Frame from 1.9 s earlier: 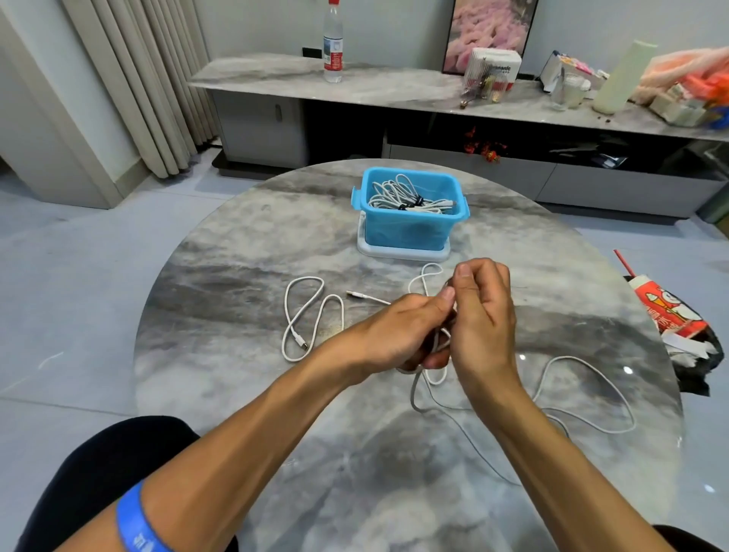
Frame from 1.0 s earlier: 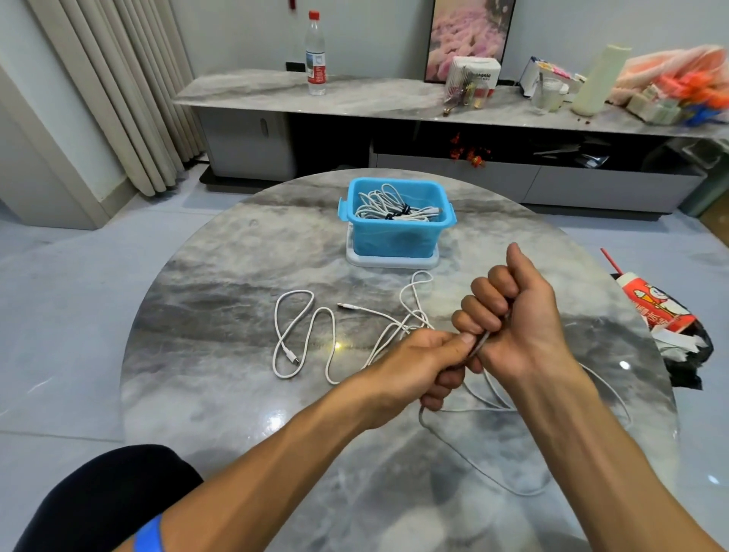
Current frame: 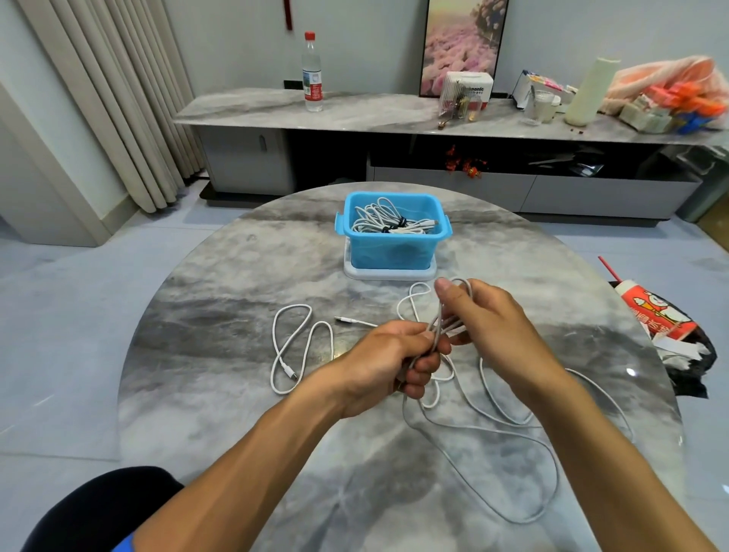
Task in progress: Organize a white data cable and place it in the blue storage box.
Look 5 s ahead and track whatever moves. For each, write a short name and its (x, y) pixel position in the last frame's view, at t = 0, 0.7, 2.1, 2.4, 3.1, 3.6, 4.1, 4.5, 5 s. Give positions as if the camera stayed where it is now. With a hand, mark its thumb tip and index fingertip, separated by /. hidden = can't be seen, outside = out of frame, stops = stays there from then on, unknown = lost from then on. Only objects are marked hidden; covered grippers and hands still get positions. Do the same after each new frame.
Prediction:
white data cable: (435, 336) (444, 346) (321, 242) (429, 309) (465, 334) (461, 338) (483, 357) (476, 346) (361, 257)
left hand: (433, 337)/(445, 352) (444, 347)/(462, 368) (324, 244)/(340, 259) (415, 306)/(406, 330) (454, 346)/(446, 371) (451, 337)/(446, 367) (482, 355)/(471, 386) (470, 345)/(461, 372) (361, 250)/(377, 267)
right hand: (436, 278)/(443, 317) (466, 308)/(466, 274) (390, 344)/(406, 371) (462, 281)/(466, 313) (509, 273)/(499, 311) (488, 257)/(471, 316) (494, 241)/(505, 299) (492, 247)/(474, 278) (392, 353)/(387, 353)

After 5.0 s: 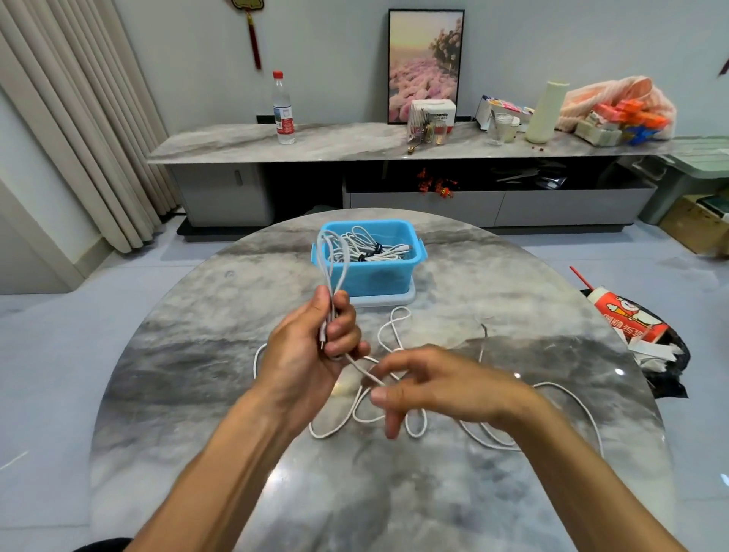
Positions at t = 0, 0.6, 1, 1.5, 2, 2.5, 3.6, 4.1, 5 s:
white data cable: (331, 294) (421, 348) (408, 330) (379, 325) (393, 345) (427, 358) (440, 369) (280, 254) (413, 356)
left hand: (331, 287)/(348, 303) (411, 358)/(417, 386) (406, 339)/(412, 372) (380, 326)/(390, 351) (389, 339)/(395, 369) (431, 366)/(432, 399) (432, 355)/(441, 391) (283, 269)/(306, 299) (409, 367)/(393, 386)
right hand: (369, 389)/(365, 388) (469, 279)/(461, 307) (457, 286)/(433, 286) (419, 311)/(410, 312) (408, 326)/(403, 337) (439, 288)/(421, 301) (487, 259)/(451, 304) (405, 348)/(437, 366) (461, 293)/(437, 307)

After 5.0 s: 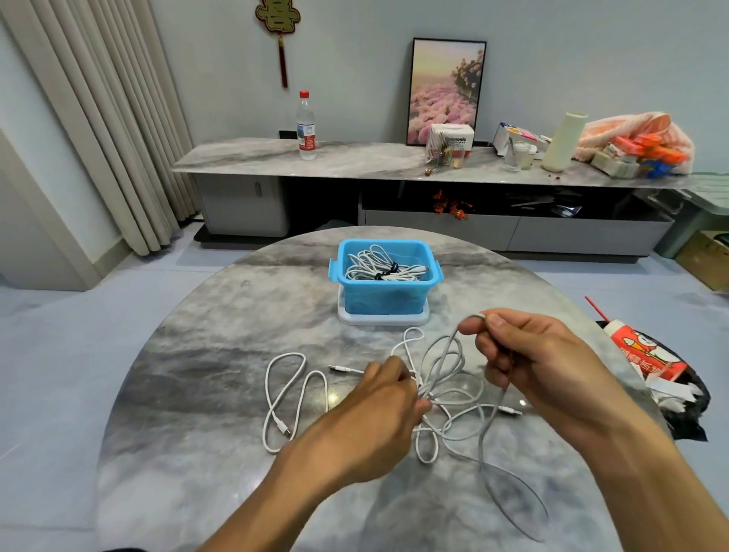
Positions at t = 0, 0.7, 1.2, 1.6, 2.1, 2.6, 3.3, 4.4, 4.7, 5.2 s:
white data cable: (433, 381) (413, 360) (418, 353) (464, 382) (445, 433) (458, 381) (388, 332) (415, 357) (412, 358) (397, 370)
left hand: (427, 392)/(410, 410) (417, 359)/(430, 390) (420, 352)/(431, 396) (465, 394)/(449, 431) (480, 426)/(476, 442) (455, 384)/(457, 410) (385, 351)/(374, 368) (416, 362)/(423, 388) (412, 364)/(428, 390) (400, 374)/(409, 396)
right hand: (485, 321)/(460, 334) (426, 340)/(414, 339) (439, 319)/(420, 306) (472, 301)/(463, 335) (468, 295)/(453, 332) (497, 292)/(447, 300) (475, 331)/(490, 354) (439, 326)/(423, 316) (434, 333)/(425, 325) (424, 342)/(420, 341)

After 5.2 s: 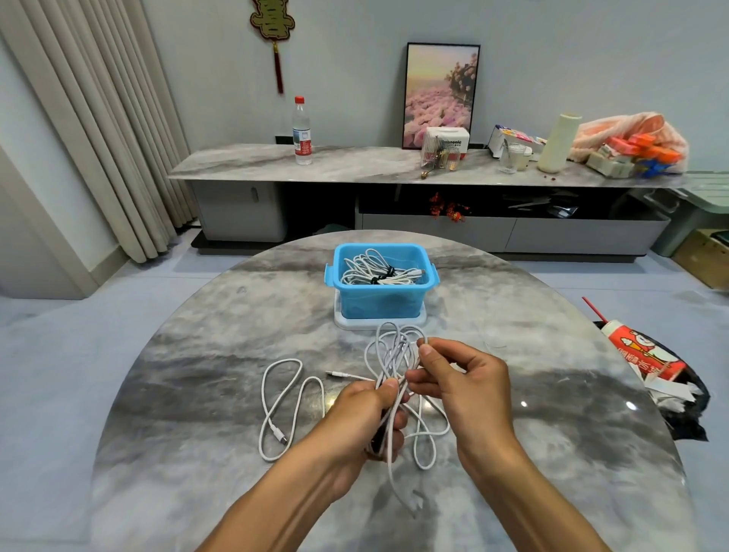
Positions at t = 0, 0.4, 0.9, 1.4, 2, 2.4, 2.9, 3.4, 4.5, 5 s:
white data cable: (392, 376) (381, 365) (334, 319) (384, 333) (425, 369) (424, 368) (412, 389) (431, 421) (463, 434) (407, 375)
left hand: (395, 379)/(404, 402) (379, 371)/(380, 403) (332, 326)/(348, 354) (373, 338)/(380, 367) (459, 397)/(441, 363) (422, 422)/(431, 408) (439, 419)/(430, 439) (472, 459)/(465, 478) (463, 388)/(464, 452) (402, 368)/(402, 408)
right hand: (419, 347)/(415, 345) (412, 344)/(408, 339) (352, 387)/(329, 451) (395, 387)/(386, 347) (429, 353)/(426, 310) (436, 337)/(419, 315) (416, 368)/(405, 328) (419, 351)/(415, 333) (511, 302)/(502, 369) (486, 346)/(488, 339)

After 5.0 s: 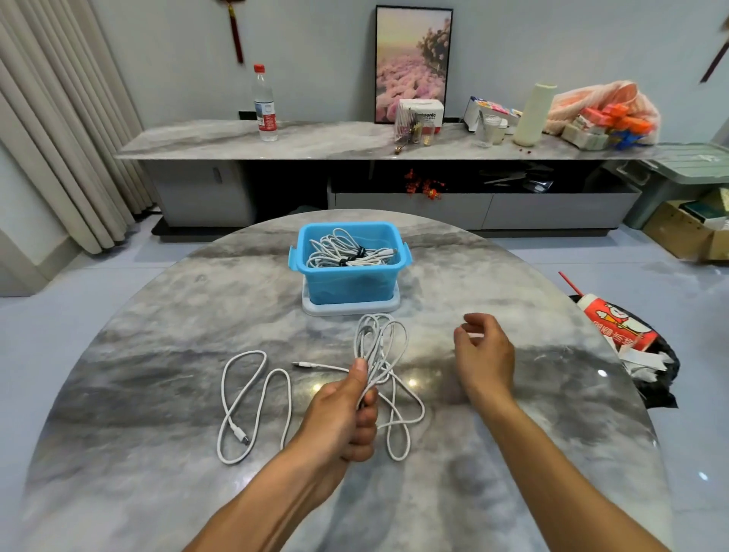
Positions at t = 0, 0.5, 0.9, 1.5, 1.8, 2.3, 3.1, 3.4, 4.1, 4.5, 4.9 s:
white data cable: (374, 364) (360, 350) (353, 338) (367, 346) (370, 337) (376, 340) (351, 335) (364, 339) (384, 375) (374, 356) (372, 348)
thin white cable tie: hidden (469, 327) (319, 305) (315, 327) (325, 312) (373, 357) (353, 357) (360, 361) (374, 392) (363, 377) (361, 374)
left hand: (368, 357)/(368, 401) (353, 347)/(360, 386) (358, 341)/(368, 384) (342, 336)/(379, 396) (350, 329)/(365, 400) (353, 334)/(378, 401) (333, 326)/(344, 384) (342, 322)/(362, 388) (371, 348)/(359, 419) (352, 332)/(351, 402) (345, 332)/(359, 378)
right hand: (460, 327)/(463, 320) (479, 338)/(479, 342) (356, 355)/(362, 368) (367, 372)/(365, 389) (358, 369)/(364, 388) (375, 358)/(372, 384) (358, 376)/(358, 381) (366, 373)/(370, 382) (375, 410)/(375, 316) (363, 388)/(361, 395) (360, 377)/(377, 415)

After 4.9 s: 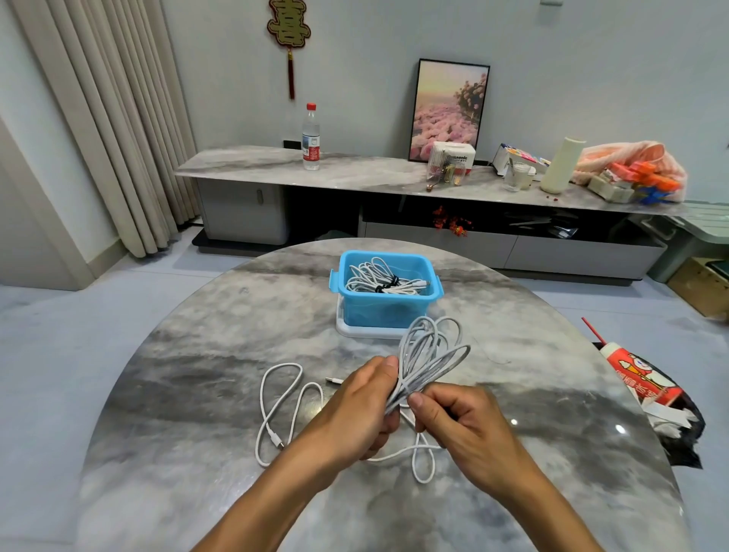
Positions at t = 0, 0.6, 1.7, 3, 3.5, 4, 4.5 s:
white data cable: (419, 370) (413, 355) (399, 361) (408, 362) (415, 366) (418, 367) (427, 380)
thin white cable tie: (406, 393) (414, 381) (429, 377) (415, 374) (419, 385) (419, 379) (433, 391)
left hand: (396, 353)/(406, 395) (416, 359)/(405, 389) (394, 340)/(417, 374) (401, 345)/(427, 383) (413, 359)/(406, 390) (422, 365)/(412, 389) (440, 394)/(428, 409)
right hand: (407, 395)/(420, 431) (418, 389)/(430, 412) (459, 382)/(448, 385) (433, 389)/(422, 396) (423, 390)/(451, 386) (436, 385)/(435, 371) (464, 366)/(461, 371)

